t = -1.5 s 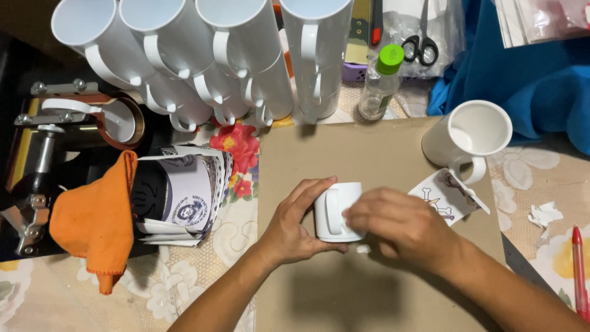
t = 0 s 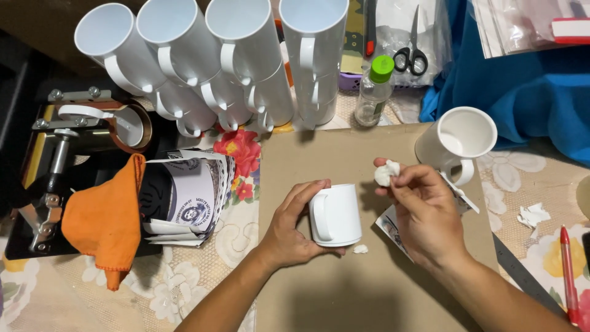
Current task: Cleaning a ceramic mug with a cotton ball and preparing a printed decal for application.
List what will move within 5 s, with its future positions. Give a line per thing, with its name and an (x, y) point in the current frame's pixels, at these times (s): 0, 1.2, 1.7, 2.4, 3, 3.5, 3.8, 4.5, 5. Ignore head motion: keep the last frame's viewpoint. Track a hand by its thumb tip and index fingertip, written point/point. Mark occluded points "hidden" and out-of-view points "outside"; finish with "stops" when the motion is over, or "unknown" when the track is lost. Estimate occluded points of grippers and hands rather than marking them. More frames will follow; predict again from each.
white cotton ball: (386, 172) (348, 219) (340, 206) (349, 239) (378, 273) (396, 210) (375, 175) (347, 178) (333, 183)
left hand: (345, 257)/(323, 183) (347, 259)/(328, 186) (348, 252)/(330, 186) (347, 251)/(331, 185) (347, 256)/(331, 191) (346, 258)/(329, 186) (347, 256)/(330, 185) (343, 226)/(337, 170) (327, 188)/(328, 185)
right hand: (393, 184)/(401, 186) (349, 228)/(347, 215) (353, 214)/(341, 200) (351, 247)/(348, 231) (401, 270)/(373, 272) (407, 217)/(410, 209) (386, 189)/(377, 187) (349, 252)/(347, 186) (344, 253)/(341, 186)

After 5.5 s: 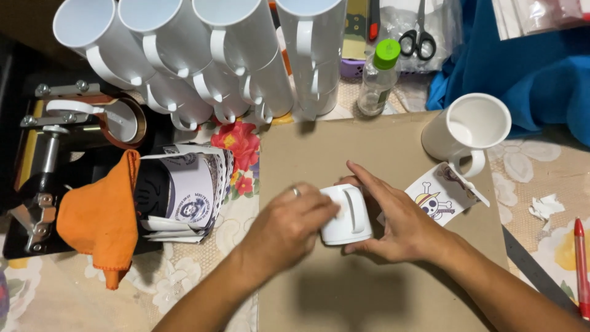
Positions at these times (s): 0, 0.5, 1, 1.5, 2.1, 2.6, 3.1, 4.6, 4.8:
white cotton ball: (334, 187) (333, 193) (332, 200) (338, 223) (337, 213) (337, 230) (338, 205) stops
left hand: (321, 218)/(340, 216) (318, 220)/(328, 223) (320, 210)/(333, 205) (313, 222)/(330, 224) (318, 214)/(332, 214) (307, 227)/(328, 228) (315, 210)/(335, 205) (319, 212)/(337, 208) (322, 223)/(341, 219)

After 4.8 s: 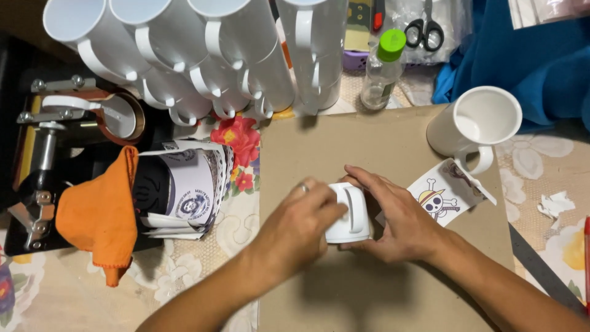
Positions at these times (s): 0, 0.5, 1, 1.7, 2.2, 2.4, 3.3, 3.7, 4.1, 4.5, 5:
small white mug: (347, 213) (345, 218) (347, 216) (345, 218) (343, 219) (342, 219) (349, 214) (344, 212) (341, 214) (341, 211) (338, 196)
white cotton ball: (341, 201) (343, 200) (344, 222) (338, 293) (305, 203) (302, 195) hidden hidden hidden (336, 300) (344, 277)
left hand: (324, 221)/(344, 217) (323, 207)/(337, 204) (324, 222)/(339, 224) (315, 286)/(341, 291) (300, 205)/(296, 194) (296, 195)/(303, 188) (332, 207)/(348, 201) (335, 224)/(352, 224) (337, 307)/(337, 310) (331, 302)/(333, 295) (331, 271)/(303, 276)
right hand: (344, 252)/(349, 171) (343, 255)/(348, 171) (342, 255)/(349, 172) (345, 253)/(350, 171) (348, 254)/(352, 169) (348, 252)/(353, 167) (348, 251)/(355, 162) (349, 251)/(353, 163) (347, 249)/(354, 165) (342, 246)/(360, 163) (344, 232)/(338, 207)

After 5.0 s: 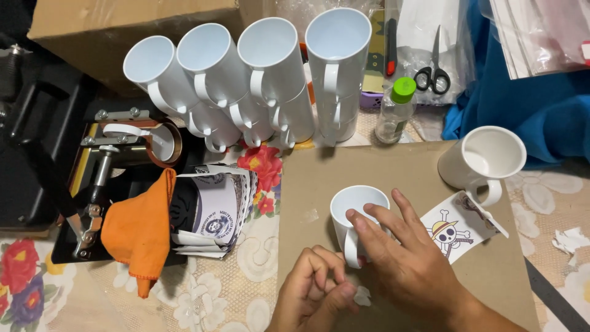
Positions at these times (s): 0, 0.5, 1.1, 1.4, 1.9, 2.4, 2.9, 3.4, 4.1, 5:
small white mug: (358, 216) (322, 192) (371, 150) (371, 150) (364, 153) (382, 122) (383, 118) (392, 114) (390, 123) (393, 125)
clear bottle with green cap: (395, 113) (395, 113) (395, 113) (395, 113) (414, 108) (441, 114) (445, 112) (444, 104) (448, 106) (448, 106)
left hand: (351, 286)/(325, 290) (319, 237)/(300, 251) (357, 188)/(338, 195) (358, 187)/(337, 196) (354, 185)/(341, 199) (383, 160)/(368, 169) (381, 156)/(368, 165) (384, 156)/(373, 166) (375, 161)/(355, 174) outside/(562, 331)
right hand: (363, 250)/(359, 224) (376, 290)/(391, 270) (443, 321)/(425, 304) (457, 231)/(454, 203) (408, 95)/(433, 85) (431, 104)/(474, 94) (434, 102)/(485, 99) (431, 106)/(473, 60) (444, 94)/(481, 57) (346, 305)/(310, 244)

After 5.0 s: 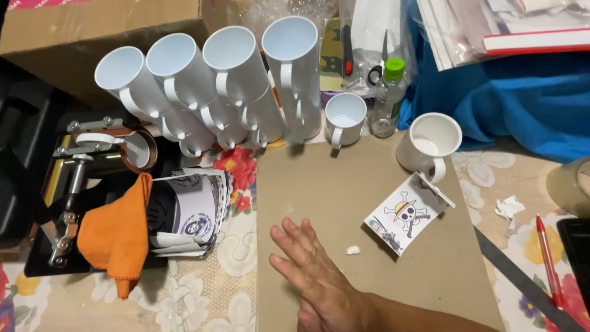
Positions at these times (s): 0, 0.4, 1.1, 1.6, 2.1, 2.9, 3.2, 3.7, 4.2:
printed skull decal paper: (406, 213) (406, 213) (403, 212) (344, 172) (317, 178) (326, 195) (321, 191) (316, 184) (317, 196)
left hand: outside/(466, 250) (294, 269)/(279, 228) (343, 218)/(335, 203) (301, 204)/(300, 172) (309, 209)/(312, 209) (326, 196)/(307, 149) (323, 186)/(295, 144) (328, 189)/(296, 153) (329, 190)/(299, 156)
right hand: (310, 267)/(280, 226) (304, 297)/(291, 267) (439, 191)/(465, 169) (395, 121)/(441, 85) (355, 139)/(356, 121) (341, 179)/(335, 154) (339, 177)/(340, 165) (333, 183)/(331, 164) (339, 179)/(336, 161)

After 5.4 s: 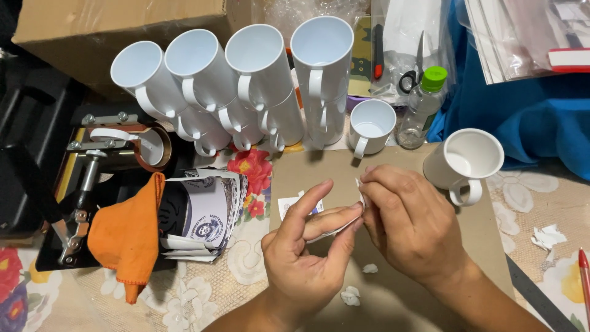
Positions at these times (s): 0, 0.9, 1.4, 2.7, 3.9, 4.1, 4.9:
left hand: (356, 220)/(328, 183) (357, 222)/(333, 190) (350, 221)/(322, 187) (346, 222)/(331, 194) (349, 220)/(321, 184) (349, 219)/(324, 187) (332, 225)/(311, 190)
right hand: (367, 197)/(366, 185) (367, 212)/(376, 206) (375, 211)/(382, 205) (373, 205)/(383, 208) (366, 208)/(375, 204) (367, 205)/(379, 206) (390, 191)/(398, 191)

